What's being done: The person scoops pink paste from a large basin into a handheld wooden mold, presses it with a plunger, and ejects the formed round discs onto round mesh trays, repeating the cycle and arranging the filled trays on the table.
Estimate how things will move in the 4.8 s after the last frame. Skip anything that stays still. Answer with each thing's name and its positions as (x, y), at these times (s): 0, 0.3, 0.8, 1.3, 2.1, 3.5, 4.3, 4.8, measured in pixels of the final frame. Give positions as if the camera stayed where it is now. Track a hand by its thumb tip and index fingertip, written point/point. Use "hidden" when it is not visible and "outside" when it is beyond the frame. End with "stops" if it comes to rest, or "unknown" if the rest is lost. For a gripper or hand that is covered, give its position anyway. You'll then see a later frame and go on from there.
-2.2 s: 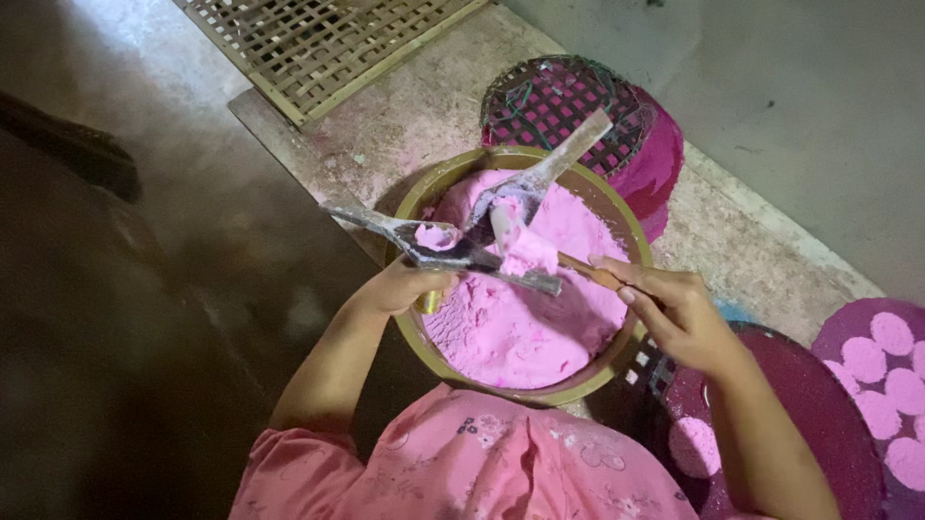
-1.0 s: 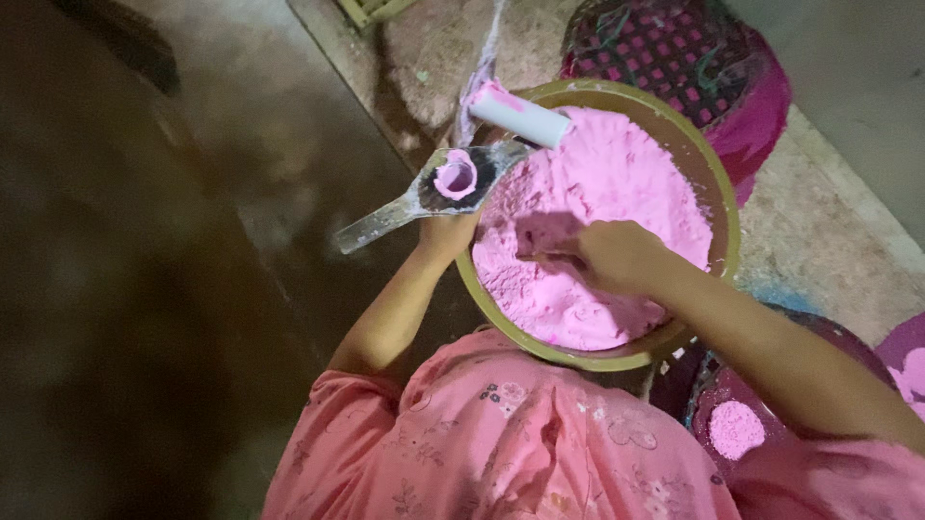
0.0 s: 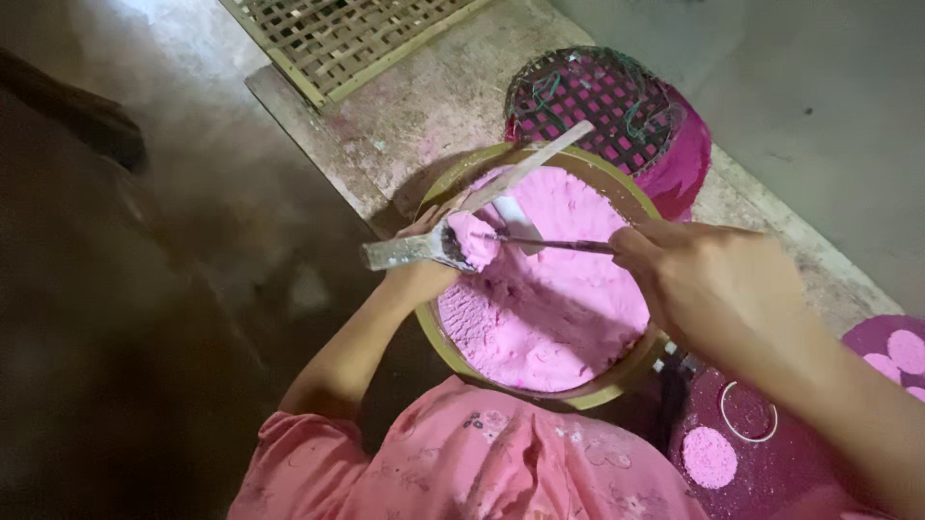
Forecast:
wooden mold with brass cylinder: (460, 243) (491, 262) (487, 259) (461, 215) (484, 235) (469, 232) (404, 180) (579, 357)
wooden plunger with white piston: (499, 188) (542, 217) (552, 206) (490, 124) (532, 166) (503, 155) (428, 88) (794, 403)
narrow knife: (556, 244) (549, 270) (524, 262) (517, 244) (584, 260) (509, 222) (497, 287) (493, 294)
left hand: (481, 249)/(478, 209) (499, 264)/(514, 214) (498, 269)/(505, 208) (474, 213)/(464, 186) (481, 212)/(470, 174) (483, 227)/(477, 211) (441, 198)/(437, 197) (597, 387)/(621, 360)
right hand: (643, 275)/(625, 263) (546, 285)/(535, 265) (540, 275)/(528, 250) (532, 273)/(519, 229) (588, 260)/(564, 244) (537, 270)/(521, 226) (522, 306)/(507, 267) (768, 418)/(781, 329)

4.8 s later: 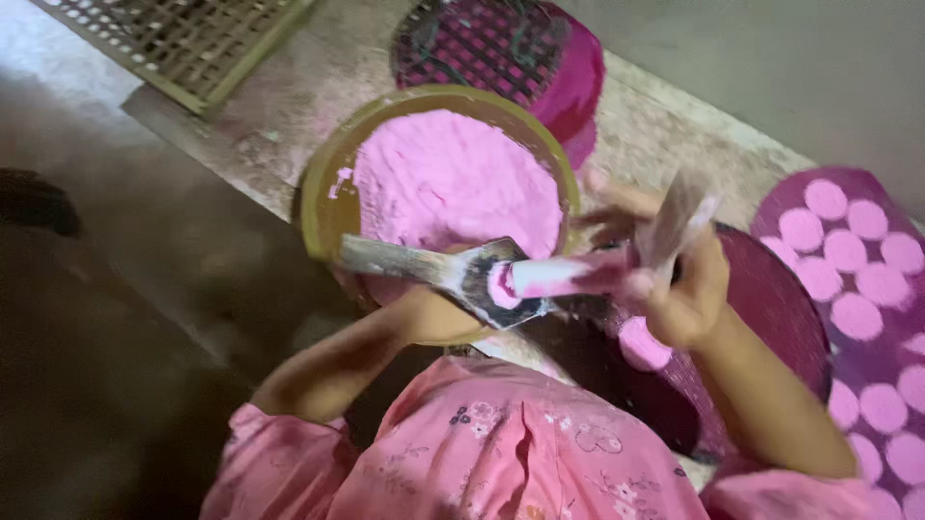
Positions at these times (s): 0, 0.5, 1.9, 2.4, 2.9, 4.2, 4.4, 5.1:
wooden mold with brass cylinder: (491, 285) (604, 333) (855, 405) (646, 386) (683, 345) (644, 324) (671, 317) (687, 315)
wooden plunger with white piston: (647, 263) (699, 358) outside (717, 400) (751, 343) (689, 320) (714, 315) (753, 358)
thin white ring: (672, 292) (672, 292) (635, 331) (660, 329) stops
left hand: (510, 307)/(532, 278) (641, 366)/(665, 345) (609, 357)/(653, 294) (641, 248)/(712, 243) (651, 245)/(675, 225) (625, 211)/(638, 219) (639, 204)/(657, 213) (648, 283)/(672, 269)
right hand: (628, 283)/(626, 199) (695, 405)/(737, 292) outside/(795, 443) (745, 454)/(664, 434) (783, 391)/(730, 412) (713, 358)/(702, 411) (733, 356)/(727, 404) (773, 416)/(714, 383)

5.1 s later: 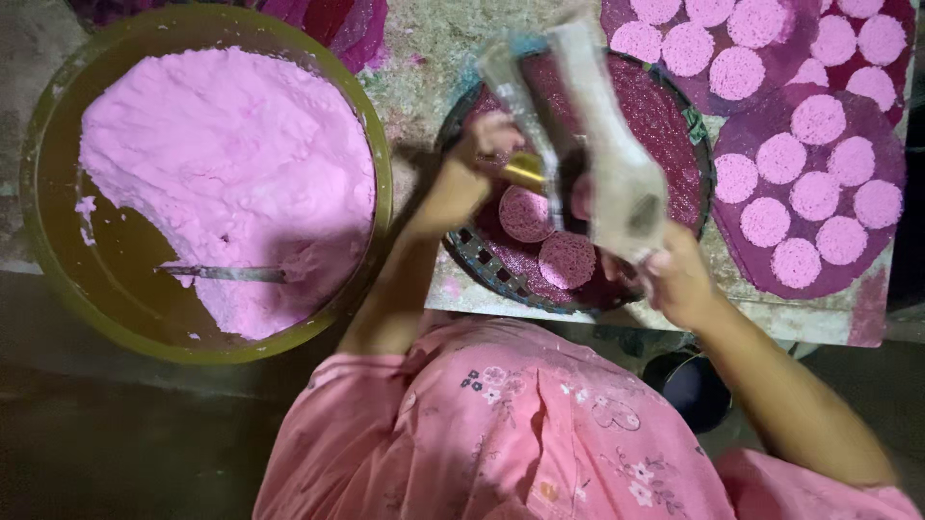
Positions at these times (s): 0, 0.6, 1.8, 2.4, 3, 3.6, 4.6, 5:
wooden mold with brass cylinder: (556, 176) (728, 213) (541, 239) (510, 213) (501, 203) (526, 178) (669, 190) (495, 275)
wooden plunger with white piston: (629, 195) (796, 243) (591, 217) (546, 187) (534, 178) (554, 160) (707, 191) (575, 270)
thin white ring: (529, 211) (506, 136) hidden hidden (519, 210) (519, 210) (521, 196) (531, 140)
left hand: (513, 155)/(529, 129) (496, 150)/(463, 78) (435, 119)/(515, 102) (408, 107)/(444, 131) (396, 90)/(431, 118) (417, 82)/(449, 103) (521, 232)/(514, 140) (539, 296)/(584, 239)
right hand: (656, 252)/(606, 233) (778, 314)/(711, 282) (628, 243)/(603, 280) (578, 209)/(602, 245) (562, 201)/(583, 220) (579, 186)/(595, 182) (716, 252)/(664, 238) (604, 328)/(632, 278)

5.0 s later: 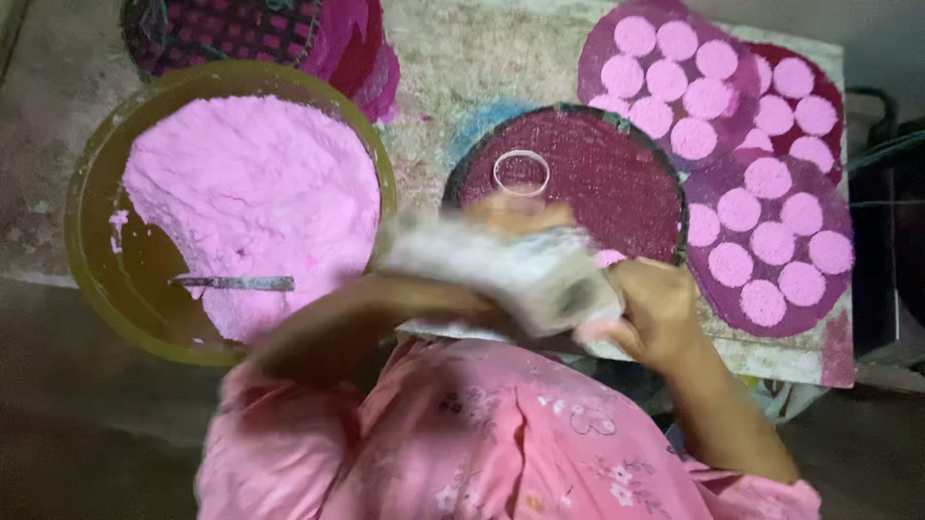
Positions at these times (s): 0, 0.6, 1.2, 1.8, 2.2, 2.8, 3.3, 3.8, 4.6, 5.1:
wooden mold with brass cylinder: (484, 289) (324, 376) (242, 276) (168, 266) (148, 266) (153, 278) (153, 273) (197, 262) (186, 223) (198, 201)
wooden plunger with white piston: (556, 286) (416, 415) (259, 169) (95, 208) (73, 201) (74, 214) (71, 207) (165, 171) (123, 130) (120, 126)
narrow knife: (234, 282) (234, 282) (234, 282) (234, 282) (234, 282) (244, 238) (302, 245) (294, 195) (197, 199) (256, 201)
left hand: (525, 311)/(563, 256) (315, 377)/(336, 364) (281, 286)/(286, 276) (195, 251)/(136, 240) (174, 243)/(115, 234) (163, 234)/(113, 227) (166, 233)/(109, 224) (232, 246)/(157, 213) (195, 206)/(127, 184) (205, 202)/(124, 170)
right hand: (582, 336)/(608, 295) (454, 389)/(470, 358) (277, 215)/(209, 165) (209, 250)/(178, 237) (237, 243)/(166, 221) (255, 224)/(261, 215) (313, 262)/(302, 256) (350, 180)/(316, 175) (286, 232)/(223, 198) (302, 214)/(264, 185)

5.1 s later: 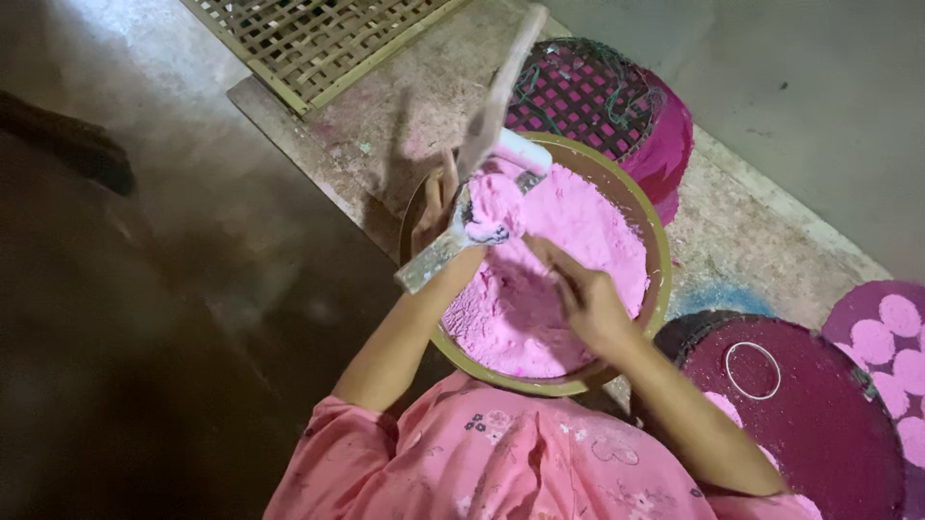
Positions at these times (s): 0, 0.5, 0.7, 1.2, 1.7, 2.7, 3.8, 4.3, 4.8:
wooden mold with brass cylinder: (484, 214) (497, 256) (478, 275) (476, 271) (451, 243) (479, 240) (452, 198) (431, 185) (579, 330)
wooden plunger with white piston: (484, 137) (548, 196) (541, 222) (533, 213) (495, 172) (533, 172) (461, 122) (430, 119) (737, 290)
narrow knife: (529, 243) (546, 249) (534, 272) (523, 272) (534, 252) (525, 235) (495, 268) (498, 275) (478, 284)
left hand: (487, 217)/(459, 164) (520, 261)/(505, 201) (501, 280)/(502, 239) (488, 270)/(489, 211) (479, 241)/(469, 192) (493, 249)/(483, 180) (466, 201)/(446, 167) (442, 200)/(392, 137) (600, 377)/(615, 355)
right hand: (558, 275)/(546, 236) (588, 261)/(562, 254) (558, 285)/(550, 271) (550, 288)/(543, 275) (594, 279)/(580, 261) (554, 265)/(542, 243) (520, 294)/(506, 252) (515, 299)/(494, 263) (777, 298)/(702, 246)

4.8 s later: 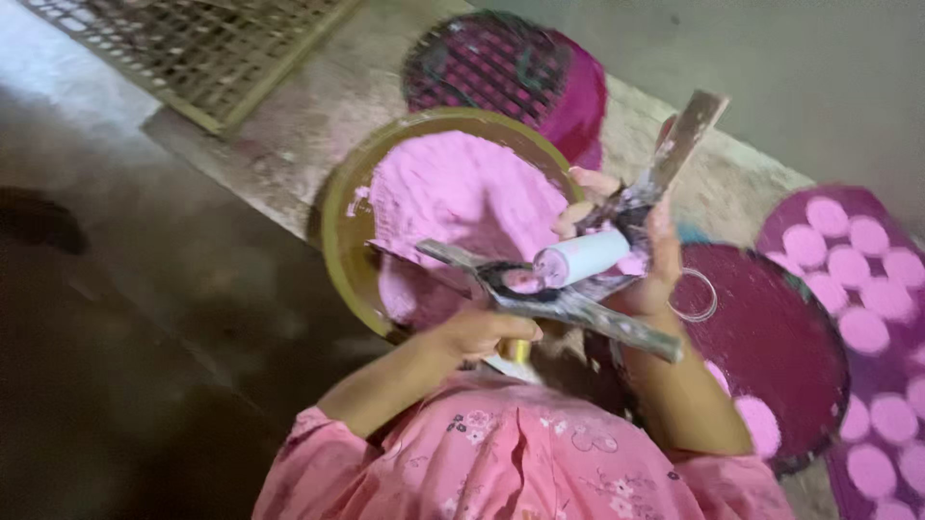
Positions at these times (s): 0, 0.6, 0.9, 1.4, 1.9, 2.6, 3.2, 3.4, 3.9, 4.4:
wooden mold with brass cylinder: (520, 289) (614, 374) (671, 345) (780, 396) (778, 382) (663, 377) (647, 340) (642, 344) (645, 318) (659, 324)
wooden plunger with white piston: (636, 217) (698, 396) (740, 392) (842, 453) (842, 437) (722, 394) (691, 328) (687, 334) (686, 320) (699, 318)
thin white ring: (691, 295) (691, 295) (691, 295) (691, 295) (643, 328) (648, 345) stops
round woven tray with maroon mesh: (734, 354) (734, 354) (734, 354) (699, 336) (715, 324) stops
left hand: (545, 328)/(559, 305) (636, 406)/(663, 390) (666, 369)/(673, 333) (596, 281)/(603, 262) (609, 362)/(628, 288) (626, 251)/(687, 259) (603, 232)/(619, 234) (609, 241)/(617, 244) (617, 220)/(624, 228) (622, 225)/(635, 232)
right hand: (668, 216)/(601, 183) (683, 428)/(731, 356) (716, 479)/(680, 398) (754, 491)/(762, 425) (761, 473)/(755, 419) (753, 464)/(678, 440) (719, 374)/(707, 425) (716, 376)/(706, 433) (705, 358)/(703, 381) (718, 358)/(718, 397)

